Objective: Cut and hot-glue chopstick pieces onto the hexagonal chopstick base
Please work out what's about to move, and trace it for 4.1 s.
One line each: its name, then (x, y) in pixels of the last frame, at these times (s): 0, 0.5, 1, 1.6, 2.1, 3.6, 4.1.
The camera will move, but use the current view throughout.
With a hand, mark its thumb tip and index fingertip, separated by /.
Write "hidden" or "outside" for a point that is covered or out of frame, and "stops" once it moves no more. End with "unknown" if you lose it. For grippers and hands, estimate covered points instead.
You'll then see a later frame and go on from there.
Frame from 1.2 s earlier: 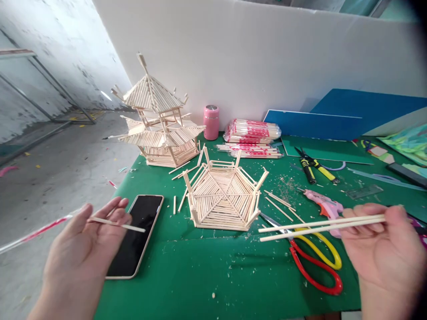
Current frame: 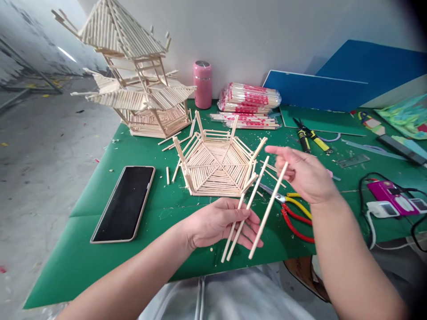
cut chopstick piece: (233, 227) (228, 238) (242, 234) (249, 228) (249, 221) (239, 223) (229, 230)
wooden chopstick: (248, 209) (247, 218) (255, 213) (260, 202) (259, 195) (257, 209) (240, 219)
wooden chopstick: (268, 211) (262, 143) (260, 153) stops
left hand: (254, 211)/(261, 226) (254, 228)/(260, 235) (262, 211)/(269, 224) (262, 216)/(272, 228) (261, 212)/(272, 221) (253, 218)/(249, 236) (249, 218)/(246, 230)
right hand: (282, 150)/(270, 151) (284, 150)/(281, 148) (268, 192)/(254, 193) (255, 186)/(256, 198) (255, 178)/(250, 185) (248, 211)/(245, 215) (306, 218)/(301, 208)

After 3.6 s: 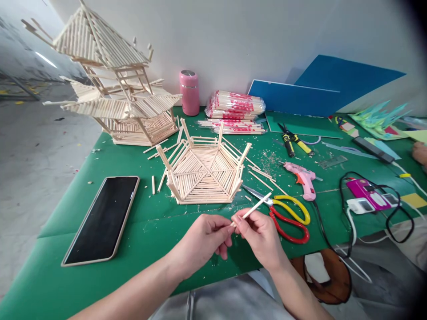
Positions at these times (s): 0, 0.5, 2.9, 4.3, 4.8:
red and yellow scissors: (278, 208) (277, 208) (277, 242) (247, 248) (246, 249)
cut chopstick piece: (225, 231) (216, 240) (203, 238) (172, 232) (170, 237)
wooden chopstick: (244, 216) (227, 227) (214, 222) (224, 217) (221, 222)
left hand: (239, 225)/(236, 245) (236, 225)/(233, 238) (223, 218)/(224, 230) (230, 231)/(236, 210) (229, 237)/(235, 217)
right hand: (234, 218)/(232, 222) (292, 221)/(288, 211) (272, 260)/(274, 235) (241, 260)/(231, 261) unknown

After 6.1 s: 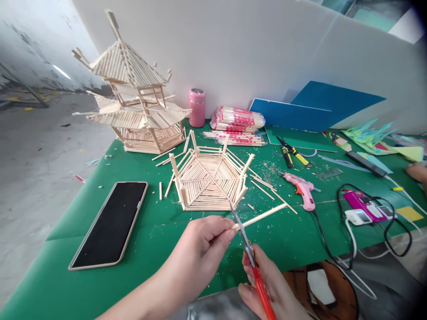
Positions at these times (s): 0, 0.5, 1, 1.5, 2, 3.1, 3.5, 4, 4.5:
cut chopstick piece: (193, 234) (199, 232) (202, 238) (201, 242) (203, 241) (204, 241) (199, 235) (198, 237) (200, 241)
wooden chopstick: (235, 228) (226, 226) (224, 232) (224, 235) (223, 235) (227, 234) (221, 227) (219, 229) (220, 233)
left hand: (233, 227)/(237, 250) (228, 231)/(236, 226) (226, 245)/(236, 232) (225, 240)/(234, 241) (224, 236)/(233, 249) (226, 235)/(231, 257) (221, 230)/(229, 237) (218, 237)/(226, 246) (220, 236)/(228, 244)
right hand: (242, 283)/(241, 257) (240, 281)/(242, 259) (233, 285)/(237, 274) (248, 283)/(243, 256) (243, 287)/(243, 257) (240, 289)/(236, 257) (244, 281)/(244, 250) (240, 285)/(240, 253) (239, 289)/(242, 253)

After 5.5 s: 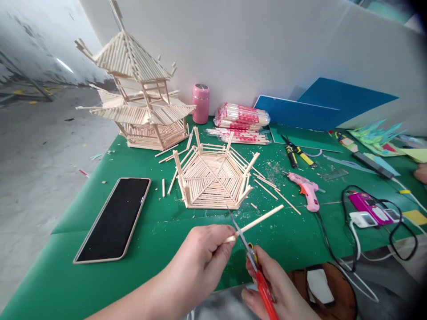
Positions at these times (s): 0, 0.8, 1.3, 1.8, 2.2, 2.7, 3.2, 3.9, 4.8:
red and yellow scissors: (253, 261) (276, 234) stops
cut chopstick piece: (223, 242) (211, 235) (222, 254) (217, 252) (213, 250) (228, 254) (230, 254) (218, 248) (211, 265)
wooden chopstick: (232, 236) (224, 228) (239, 248) (226, 250) (216, 252) (234, 255) (237, 255) (223, 251) (219, 265)
wooden chopstick: (251, 166) (251, 166) (251, 166) (251, 166) (251, 166) (251, 166) (251, 166) (254, 167) (305, 140)
short chopstick offcut: hidden hidden hidden hidden hidden (237, 241) (237, 242) (266, 191) (266, 191)
left hand: (235, 237)/(226, 265) (228, 226)/(232, 239) (240, 249)/(230, 271) unknown
right hand: (245, 293)/(246, 254) (278, 244)/(276, 223) (250, 250)/(244, 243) (275, 241)/(270, 251) (263, 195)/(259, 195) (237, 218)/(235, 225) (238, 215)/(238, 218) (261, 176)/(257, 176) (296, 170)/(292, 169)

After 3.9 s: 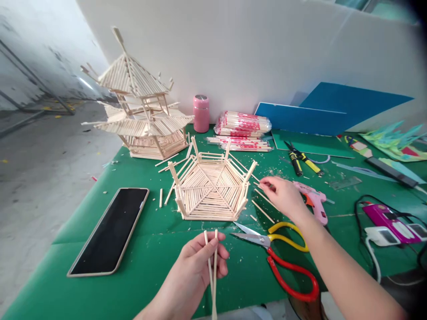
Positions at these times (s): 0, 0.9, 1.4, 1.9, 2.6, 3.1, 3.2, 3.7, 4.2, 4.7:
cut chopstick piece: (209, 267) (201, 288) outside outside outside outside outside (209, 297) (243, 251) (248, 245)
wooden chopstick: (215, 271) (209, 287) outside outside outside outside outside (217, 295) (253, 257) (258, 255)
wooden chopstick: (252, 176) (303, 148) outside outside outside outside outside (225, 272) (262, 240) (264, 230)
left hand: (221, 237)/(225, 238) (208, 246)/(214, 246) (220, 279)/(223, 289) outside outside outside outside (226, 275)/(228, 284) (270, 241)/(266, 260) (269, 233)/(269, 250)
right hand: (260, 186)/(257, 185) (296, 180)/(292, 179) (276, 255)/(261, 257) (236, 295)/(224, 292) (242, 299)/(235, 300) outside outside/(241, 304) (225, 259)/(215, 261) (259, 236)/(250, 234) (261, 223)/(250, 226)

